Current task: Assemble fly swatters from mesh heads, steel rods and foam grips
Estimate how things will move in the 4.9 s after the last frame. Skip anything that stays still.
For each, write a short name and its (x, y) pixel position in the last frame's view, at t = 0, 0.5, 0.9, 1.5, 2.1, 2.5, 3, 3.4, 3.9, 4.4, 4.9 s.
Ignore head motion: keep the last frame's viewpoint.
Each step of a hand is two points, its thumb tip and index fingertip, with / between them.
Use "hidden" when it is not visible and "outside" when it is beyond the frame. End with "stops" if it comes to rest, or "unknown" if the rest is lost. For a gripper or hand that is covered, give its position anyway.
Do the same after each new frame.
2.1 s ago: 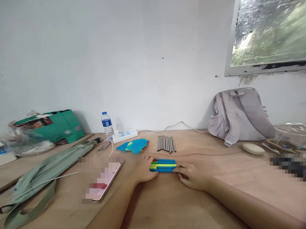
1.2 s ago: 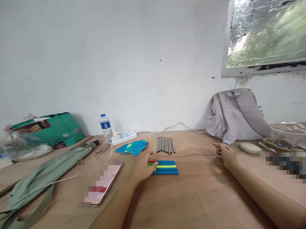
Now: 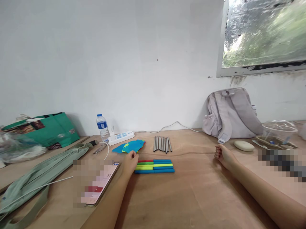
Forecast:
blue mesh swatter head: (134, 146) (134, 146) (135, 146) (135, 146) (145, 154) (157, 160) (156, 160) (156, 161) (155, 162) (157, 164) (151, 160)
telescopic steel rod: (170, 144) (170, 144) (170, 144) (179, 147) (196, 140) (187, 153) (187, 154) (187, 154) (189, 157) (190, 161) (182, 161)
left hand: (136, 155)/(135, 158) (133, 153)/(137, 147) (132, 159)/(137, 146) (132, 153)/(135, 146) (139, 147)/(136, 144) (152, 152)/(148, 149) (151, 152)/(147, 149) (151, 152)/(147, 149) (157, 156)/(151, 151) (162, 163)/(157, 155) (156, 157)/(152, 151)
right hand: (215, 146)/(219, 149) (187, 162)/(182, 157) (175, 155)/(171, 152) (187, 150)/(185, 151) (207, 147)/(207, 150) (197, 155)/(199, 157) (198, 154)/(198, 157) (198, 154)/(198, 157) (198, 157)/(199, 159) (197, 160)/(197, 165) (189, 162)/(191, 168)

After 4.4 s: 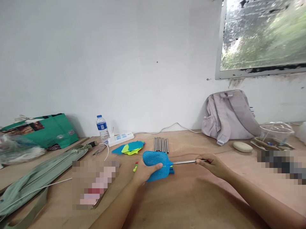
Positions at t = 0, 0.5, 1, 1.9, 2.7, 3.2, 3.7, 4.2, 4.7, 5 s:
blue mesh swatter head: (157, 165) (152, 161) (155, 140) (147, 145) (136, 143) (130, 146) (122, 146) (117, 149) (115, 154) (109, 155)
telescopic steel rod: (189, 162) (182, 162) (181, 156) (173, 160) (171, 155) (171, 155) (173, 153) (175, 151) (175, 155) (172, 155)
left hand: (162, 164)/(157, 156) (156, 158)/(152, 152) (160, 155)/(161, 154) (162, 150)/(163, 153) (150, 144)/(152, 145) (145, 145)/(146, 147) (137, 144)/(138, 146) (130, 146)/(131, 147) (121, 152)/(129, 156) (116, 152)/(124, 156)
right hand: (197, 161)/(197, 166) (189, 163)/(191, 169) (185, 160)/(182, 163) (175, 163)/(176, 173) (181, 161)/(179, 166) (187, 161)/(190, 167) (199, 159)/(209, 163) (204, 153)/(205, 153) (212, 145)/(212, 157) (208, 145)/(211, 155)

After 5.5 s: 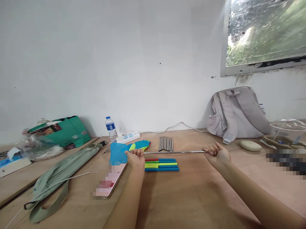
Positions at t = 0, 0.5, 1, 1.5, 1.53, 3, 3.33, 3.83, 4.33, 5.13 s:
blue mesh swatter head: (119, 153) (116, 154) (116, 152) (115, 151) (116, 150) (120, 147) (129, 145) (143, 147) (150, 147) (127, 157)
telescopic steel rod: (176, 152) (175, 151) (176, 150) (177, 150) (178, 150) (184, 148) (182, 150) (181, 156) (182, 153) (153, 145)
left hand: (125, 150)/(132, 154) (122, 150)/(128, 154) (122, 150)/(128, 153) (121, 149)/(128, 150) (121, 149)/(128, 149) (119, 146)/(121, 145) (130, 144)/(129, 144) (142, 146)/(142, 146) (160, 147)/(158, 146) (146, 146)/(146, 146)
right hand: (214, 143)/(219, 152) (218, 141)/(223, 150) (224, 142)/(226, 151) (224, 146)/(226, 152) (224, 146)/(226, 152) (230, 145)/(230, 146) (213, 150)/(211, 151) (198, 156)/(197, 160) (194, 153)/(192, 156) (178, 172)/(176, 170)

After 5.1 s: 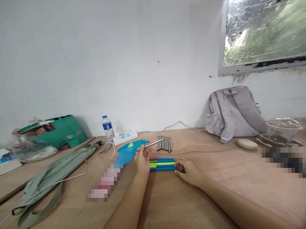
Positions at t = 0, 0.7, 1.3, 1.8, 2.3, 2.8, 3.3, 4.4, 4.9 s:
blue mesh swatter head: (124, 157) (131, 155) (140, 148) (140, 147) (139, 144) (143, 140) (143, 141) (149, 144) (154, 140)
telescopic steel rod: (151, 144) (156, 145) (171, 152) (171, 153) (170, 152) (170, 154) (169, 153) (176, 152) (176, 151)
blue foam grip: (169, 169) (191, 155) (194, 156) (194, 158) (192, 159) (188, 164) (186, 162) (192, 158) (189, 160)
left hand: (144, 146)/(144, 145) (148, 147)/(148, 146) (162, 149)/(159, 149) (163, 148)/(160, 149) (163, 148)/(159, 149) (165, 148)/(162, 149) (158, 145)/(158, 144) (146, 142)/(140, 140) (159, 146)/(160, 143)
right hand: (176, 172)/(174, 169) (195, 145)/(193, 151) (187, 158)/(185, 157) (186, 158)/(185, 158) (186, 162)/(182, 160) (184, 165)/(178, 161) (183, 163)/(177, 158) (186, 159)/(181, 159) (184, 159)/(179, 157)

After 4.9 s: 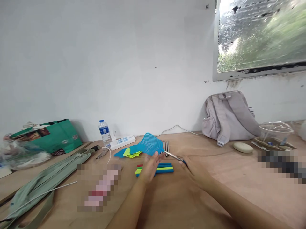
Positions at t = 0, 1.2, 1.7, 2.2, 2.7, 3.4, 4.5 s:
blue mesh swatter head: (151, 144) (105, 158) (97, 153) (81, 156) (73, 157) (77, 160) (96, 149)
telescopic steel rod: (174, 156) (161, 156) (151, 158) (148, 157) (150, 155) (156, 156) (173, 150)
blue foam grip: (186, 165) (196, 157) (186, 164) (191, 160) (204, 155) (215, 154) (231, 150)
left hand: (156, 151)/(157, 148) (115, 149)/(118, 156) (139, 152)/(148, 159) (123, 150)/(131, 158) (115, 150)/(124, 157) (116, 153)/(124, 159) (109, 152)/(120, 143)
right hand: (182, 164)/(177, 162) (192, 156)/(188, 156) (181, 163)/(180, 164) (187, 160)/(185, 159) (199, 156)/(203, 157) (210, 154)/(216, 156) (225, 149)/(230, 154)

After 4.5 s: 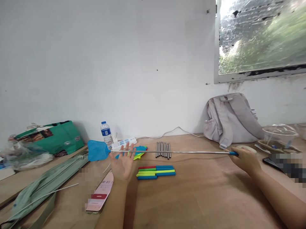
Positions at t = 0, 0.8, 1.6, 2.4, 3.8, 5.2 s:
blue mesh swatter head: (98, 151) (103, 157) (117, 153) (142, 153) (204, 142) (204, 143)
telescopic steel rod: (175, 152) (182, 157) (181, 156) (183, 160) (221, 151) (221, 151)
blue foam grip: (234, 153) (244, 157) (228, 157) (207, 164) (234, 157) (238, 162)
left hand: (111, 153)/(122, 145) (96, 161)/(103, 158) (111, 156)/(116, 151) (139, 156)/(140, 154) (145, 155)/(146, 152) (133, 161)/(138, 150)
right hand: (228, 152)/(233, 157) (234, 157)/(237, 159) (221, 157)/(225, 159) (203, 164)/(208, 172) (232, 157)/(231, 158) (176, 156)/(179, 155)

